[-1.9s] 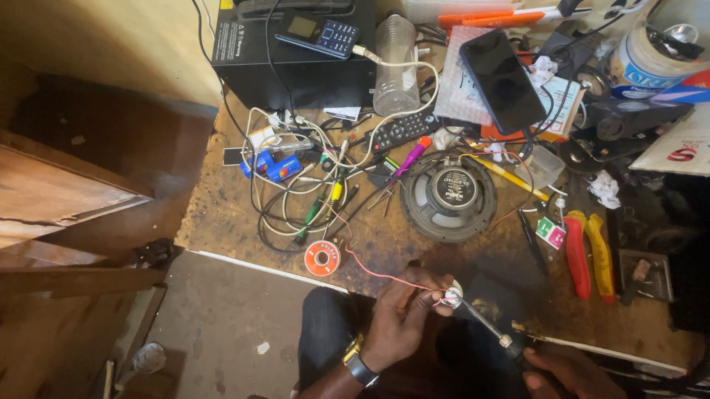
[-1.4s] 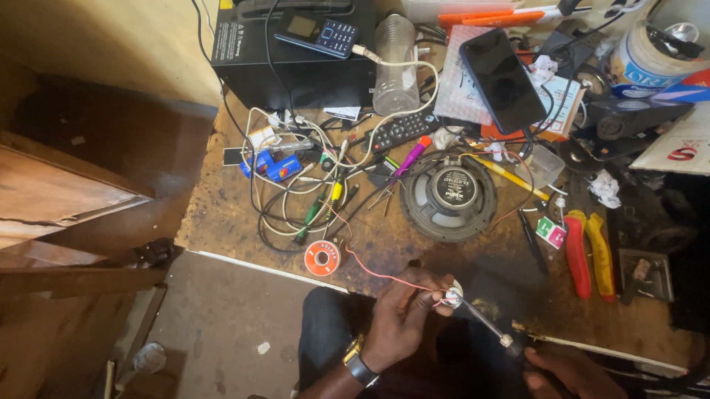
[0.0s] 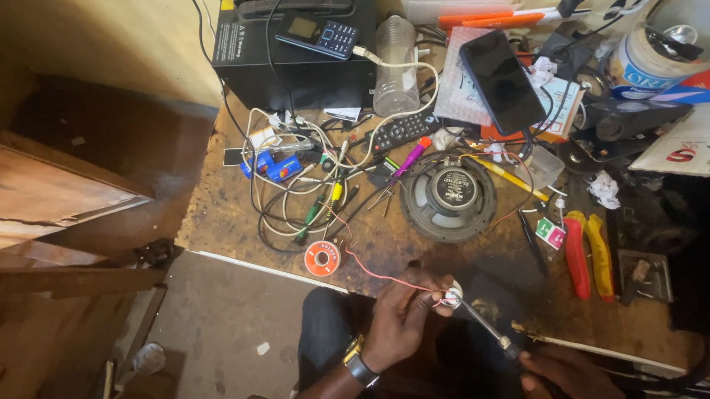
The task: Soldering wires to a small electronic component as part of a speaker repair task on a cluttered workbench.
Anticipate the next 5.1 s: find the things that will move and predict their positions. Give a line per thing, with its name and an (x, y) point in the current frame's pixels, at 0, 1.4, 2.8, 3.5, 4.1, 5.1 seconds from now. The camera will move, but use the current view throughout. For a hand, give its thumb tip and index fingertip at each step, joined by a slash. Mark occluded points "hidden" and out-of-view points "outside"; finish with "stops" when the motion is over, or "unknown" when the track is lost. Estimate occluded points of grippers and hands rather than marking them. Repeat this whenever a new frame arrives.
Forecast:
black-handled soldering iron: (509, 348) (551, 332) (530, 329) (515, 326) (485, 292) (399, 277)
small round white component with red wires: (453, 295) (453, 295) (453, 296) (455, 296) (453, 297) (356, 293)
left hand: (434, 289)/(439, 296) (435, 289)/(438, 296) (436, 289)/(439, 297) (437, 291)/(442, 298) (434, 292)/(441, 295) (335, 296)/(342, 296)
right hand: (527, 383)/(525, 356) (572, 363)/(572, 341) (549, 360)/(548, 338) (523, 360)/(535, 337) (498, 341)/(504, 295) (401, 292)/(400, 280)

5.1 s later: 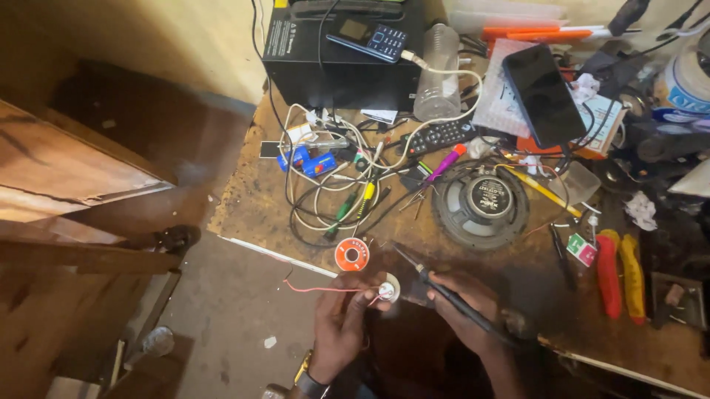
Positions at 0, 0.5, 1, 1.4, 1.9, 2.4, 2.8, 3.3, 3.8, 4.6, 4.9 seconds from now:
black-handled soldering iron: (428, 278) (424, 276) (426, 275) (427, 274) (427, 275) (448, 275) (481, 290) (472, 284) (461, 288) (471, 292) (474, 323)
left hand: (367, 290)/(374, 291) (364, 287)/(372, 288) (367, 287)/(372, 288) (367, 287)/(372, 288) (368, 286)/(373, 288) (370, 287)/(375, 288) (382, 279)/(386, 281) stops
right hand: (430, 293)/(430, 281) (428, 297)/(428, 280) (430, 296)/(430, 279) (431, 293)/(431, 279) (431, 293)/(431, 278) (462, 289)/(462, 274) (504, 300)/(495, 288) (492, 291)/(486, 283) (474, 300)/(474, 286) (490, 301)/(485, 292) (500, 347)/(493, 326)

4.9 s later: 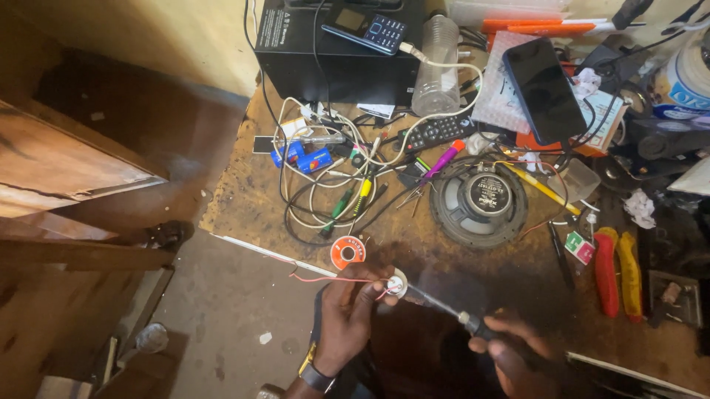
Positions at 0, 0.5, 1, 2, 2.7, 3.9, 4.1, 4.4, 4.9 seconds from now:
black-handled soldering iron: (470, 323) (456, 323) (456, 324) (456, 325) (457, 326) (485, 331) (494, 334) (508, 336) (513, 338)
right hand: (496, 346)/(489, 325) (472, 349)/(468, 328) (473, 350)/(468, 327) (472, 349)/(468, 326) (472, 351)/(467, 328) (508, 358)/(500, 333) (519, 357)/(512, 333) (533, 363)/(527, 340) (537, 364)/(532, 340)

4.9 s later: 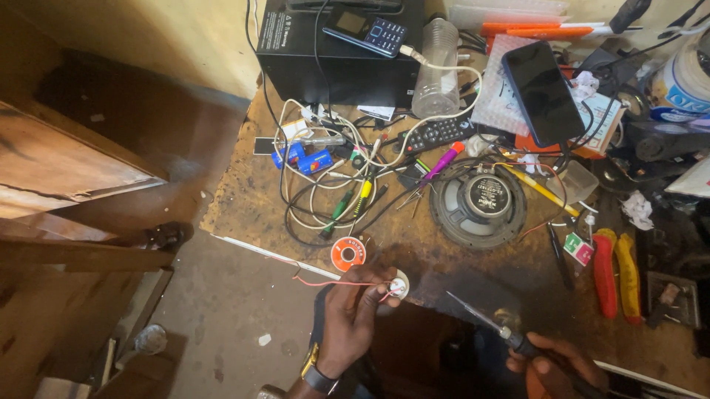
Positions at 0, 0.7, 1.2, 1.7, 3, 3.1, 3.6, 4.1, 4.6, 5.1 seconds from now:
black-handled soldering iron: (513, 338) (515, 339) (515, 340) (515, 340) (516, 339) (516, 339) (516, 339) (530, 341) (484, 350) (459, 328)
right hand: (537, 364)/(532, 340) (541, 366)/(535, 342) (542, 365)/(533, 343) (543, 370)/(537, 343) (541, 368)/(537, 343) (541, 367)/(537, 342) (541, 369)/(537, 344) (560, 375)/(552, 345) (509, 360)/(495, 367) (478, 372)/(476, 336)

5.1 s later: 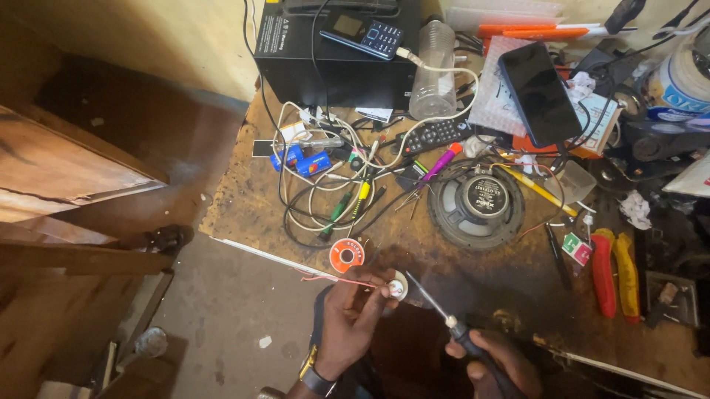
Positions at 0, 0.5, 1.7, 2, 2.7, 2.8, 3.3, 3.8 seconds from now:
black-handled soldering iron: (457, 328) (433, 272) (426, 268) (446, 304) (446, 357) (446, 358) (442, 358) (440, 360)
left hand: (386, 287)/(388, 289) (385, 286)/(392, 286) (394, 294)/(390, 303) (393, 293)/(391, 292) (394, 293)/(389, 299) (394, 294)/(389, 299) (395, 293)/(396, 286) (395, 294)/(394, 296)
right hand: (476, 372)/(474, 337) (407, 315)/(427, 285) (413, 305)/(425, 278) (444, 344)/(461, 314) (455, 385)/(456, 369) (453, 395)/(458, 371) (447, 392)/(449, 367) (441, 388)/(444, 372)

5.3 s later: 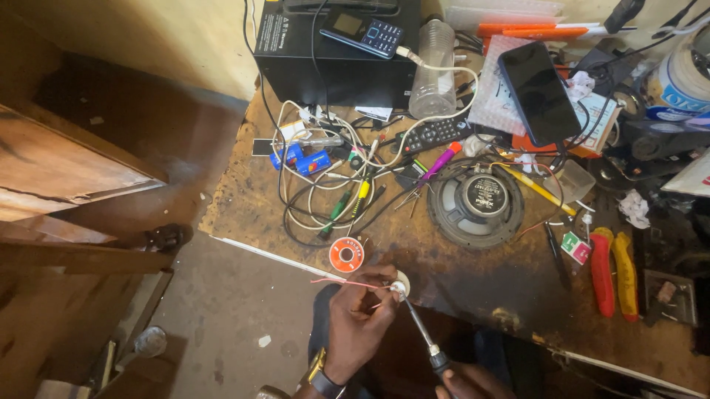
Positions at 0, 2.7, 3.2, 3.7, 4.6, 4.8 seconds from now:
black-handled soldering iron: (438, 358) hidden hidden outside outside hidden
small round white component with red wires: (399, 287) (399, 288) (410, 293) (508, 324) outside outside
left hand: (393, 292)/(392, 296) (392, 292)/(395, 286) (402, 297)/(399, 301) (495, 326)/(504, 321) outside outside

